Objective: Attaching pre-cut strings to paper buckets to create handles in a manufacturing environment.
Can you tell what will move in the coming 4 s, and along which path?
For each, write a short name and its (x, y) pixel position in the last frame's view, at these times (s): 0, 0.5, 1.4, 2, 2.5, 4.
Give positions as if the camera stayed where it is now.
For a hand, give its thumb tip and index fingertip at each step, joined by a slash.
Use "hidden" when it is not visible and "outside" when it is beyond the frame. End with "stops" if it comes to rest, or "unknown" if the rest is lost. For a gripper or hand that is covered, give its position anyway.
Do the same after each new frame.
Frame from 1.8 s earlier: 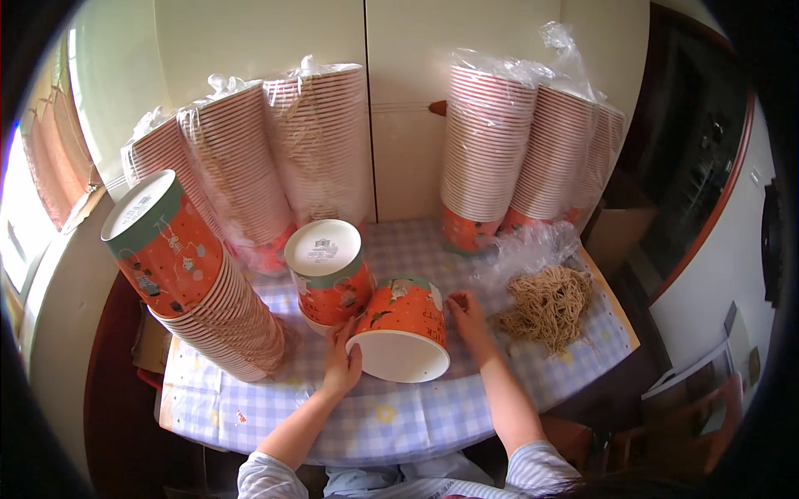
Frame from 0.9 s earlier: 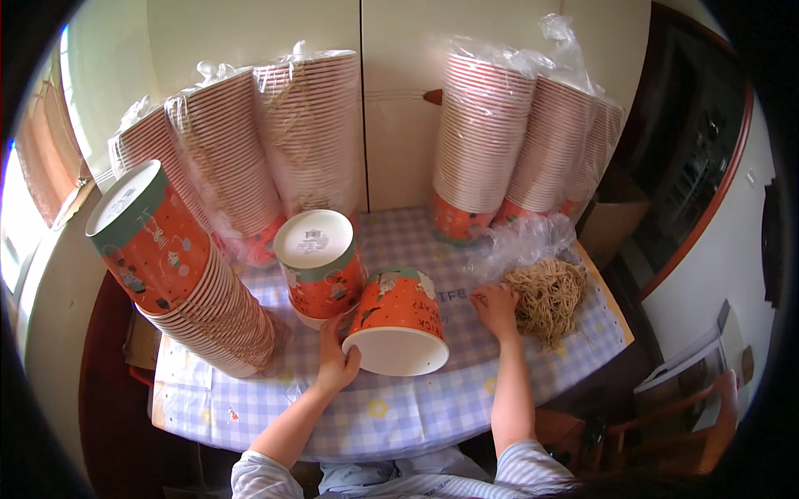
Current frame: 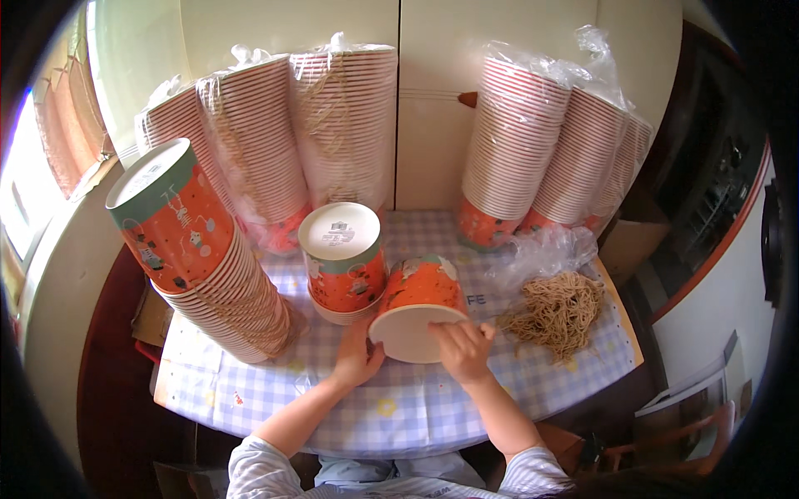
orange Halloween paper bucket: (421, 309) (429, 311) (446, 329) stops
piece of tan twine: (459, 329) (386, 378) (405, 357) (402, 358) (403, 357) (396, 350)
left hand: (379, 344)/(371, 315) (391, 353)/(377, 320) (399, 369)/(400, 351) (398, 368)/(399, 350) (396, 369)/(400, 352) (387, 356)/(394, 346)
right hand: (441, 337)/(432, 332) (386, 384)/(379, 380) (406, 349)/(405, 339) (403, 353)/(405, 345) stops

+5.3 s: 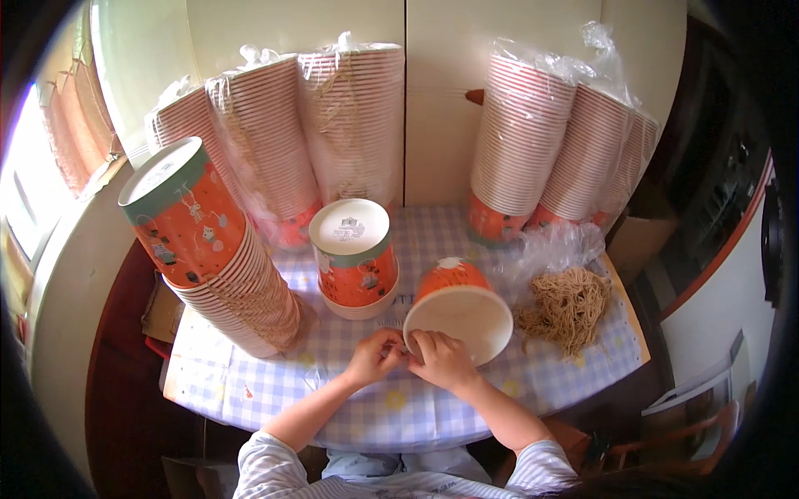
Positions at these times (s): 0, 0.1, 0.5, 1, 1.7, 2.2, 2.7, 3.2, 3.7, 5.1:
orange Halloween paper bucket: (457, 311) (452, 302) (450, 299) (453, 297) (453, 299) (458, 295) (458, 294) (457, 296) (452, 302) (449, 302)
piece of tan twine: (407, 351) (410, 342) (429, 320) (426, 318) (422, 315) (414, 311) (401, 314) (412, 306) (415, 313) (419, 311)
left hand: (398, 346)/(399, 340) (400, 340)/(401, 333) (411, 327)/(414, 314) (419, 332)/(413, 314) (411, 322)/(407, 313) (394, 315)/(392, 312) (378, 299)/(373, 292) (405, 315)/(409, 299) (417, 321)/(420, 318) (411, 314)/(418, 317)
right hand: (411, 354)/(415, 336) (416, 345)/(419, 333) (435, 330)/(432, 319) (431, 332)/(423, 317) (425, 329)/(422, 308) (431, 326)/(430, 302) (417, 325)/(415, 320) (423, 310)/(419, 307) (422, 315)/(416, 312) (429, 318)/(432, 311)

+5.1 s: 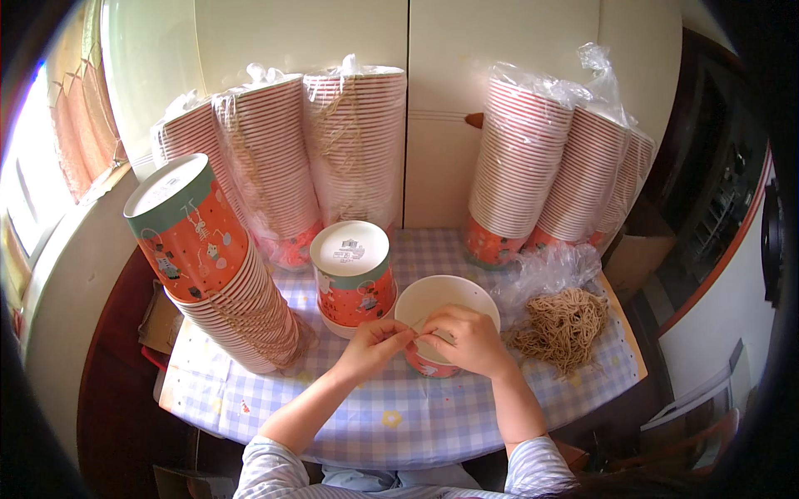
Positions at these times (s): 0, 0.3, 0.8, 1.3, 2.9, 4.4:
piece of tan twine: (417, 332) (413, 348) (409, 337) stops
left hand: (408, 334)/(415, 338) (406, 331)/(408, 327) (407, 334)/(401, 324) (405, 352)/(400, 346) (408, 341)/(408, 325) (413, 349)/(413, 340)
right hand: (426, 338)/(430, 331) (424, 359)/(429, 354) (413, 343)/(418, 337) (420, 335)/(423, 329) (420, 338)/(423, 331) (423, 331)/(424, 326)

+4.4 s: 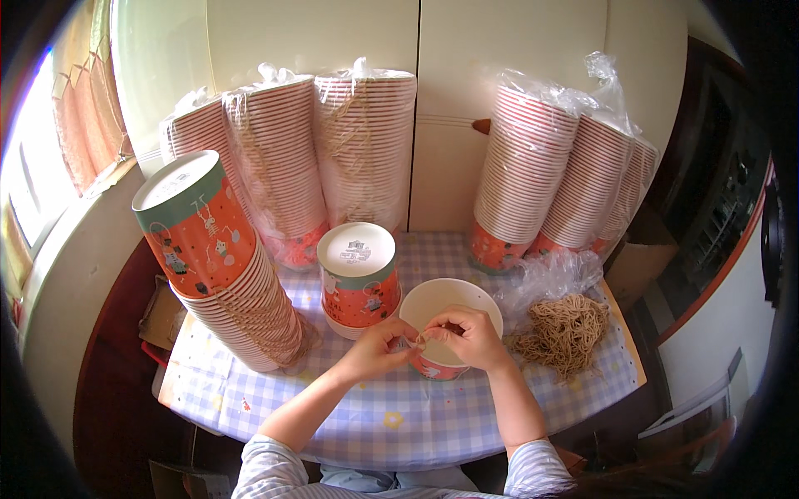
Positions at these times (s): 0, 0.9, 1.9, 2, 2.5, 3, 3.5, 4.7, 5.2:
orange Halloween paper bucket: (449, 327) (444, 328) (442, 327) (442, 327) (441, 328) (442, 327) (442, 327) (436, 331) (432, 330)
piece of tan twine: (418, 341) (409, 336) (415, 338) (414, 338) (415, 334) (413, 340) (412, 359) (391, 390) (384, 413)
left hand: (417, 350)/(418, 342) (392, 325)/(389, 323) (409, 341)/(408, 324) (409, 341)/(409, 327) (406, 340)/(408, 333) (401, 337)/(401, 333) (398, 354)/(402, 346) (390, 385)/(392, 386) (385, 344)/(389, 345)
right hand: (428, 332)/(429, 328) (424, 342)/(423, 336) (424, 337)/(423, 331) (424, 337)/(423, 331) (424, 338)/(421, 333) (421, 345)/(423, 340) (421, 374)/(421, 368) (390, 429)/(390, 427) (387, 462)/(388, 461)

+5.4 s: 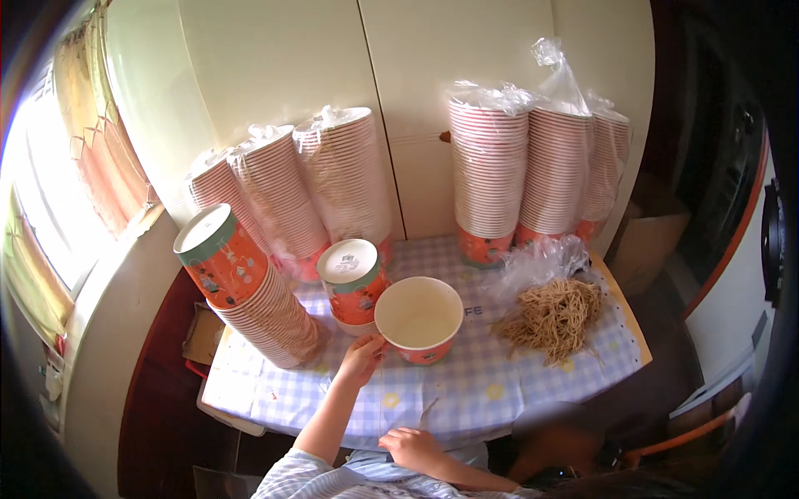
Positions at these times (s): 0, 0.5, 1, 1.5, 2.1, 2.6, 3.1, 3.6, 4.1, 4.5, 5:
orange Halloween paper bucket: (418, 321) (418, 320) (419, 319) (423, 321) (410, 343) (409, 356) (408, 366) (404, 360) stops
piece of tan twine: (385, 393) (394, 393) (415, 381) (444, 382) (457, 377) (451, 369) (453, 360) (460, 379) (466, 380) (462, 377) (454, 369)
left hand: (379, 336)/(382, 337) (379, 339)/(382, 341) (367, 332)/(370, 326) (382, 347)/(387, 338) (359, 347)/(364, 346) (359, 356)/(363, 357) (357, 360)/(362, 362) (409, 349)/(415, 338) (461, 364)/(471, 354) (457, 365)/(459, 359) (451, 363)/(451, 358)
right hand: (384, 446)/(385, 444) (395, 447)/(394, 446) (462, 440)/(458, 443) (508, 412)/(494, 420) (500, 375)/(498, 369) (512, 352)/(516, 345) (537, 335)/(544, 325) (497, 358)/(494, 350) (503, 365)/(489, 357) (492, 361)/(491, 350) (463, 361)/(462, 357)

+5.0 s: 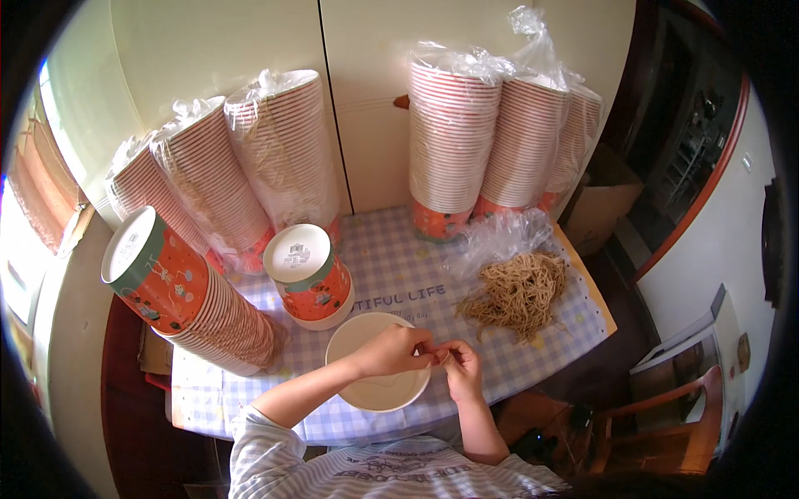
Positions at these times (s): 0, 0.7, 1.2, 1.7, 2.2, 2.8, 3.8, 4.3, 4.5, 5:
orange Halloween paper bucket: (380, 362) (378, 363) (378, 363) (378, 363) (348, 367) (341, 369) (350, 368) (358, 369) stops
piece of tan twine: (432, 362) (428, 367) (427, 367) (426, 367) (381, 385) (374, 392) (397, 381) (411, 371) (411, 374) (415, 382)
left hand: (429, 357)/(427, 351) (416, 356)/(419, 352) (417, 356)/(420, 352) (417, 358)/(419, 351) (390, 407)/(378, 370) (380, 412)/(375, 374) (387, 380)/(390, 372) (398, 375)/(400, 368) stops
right hand: (439, 352)/(437, 347) (445, 350)/(441, 349) (441, 354)/(438, 352) (437, 353)/(433, 353) (402, 375)/(400, 373) (388, 383)/(390, 382) (401, 373)/(402, 370) (424, 369)/(426, 367) (423, 376)/(425, 372) (430, 386)/(433, 368)

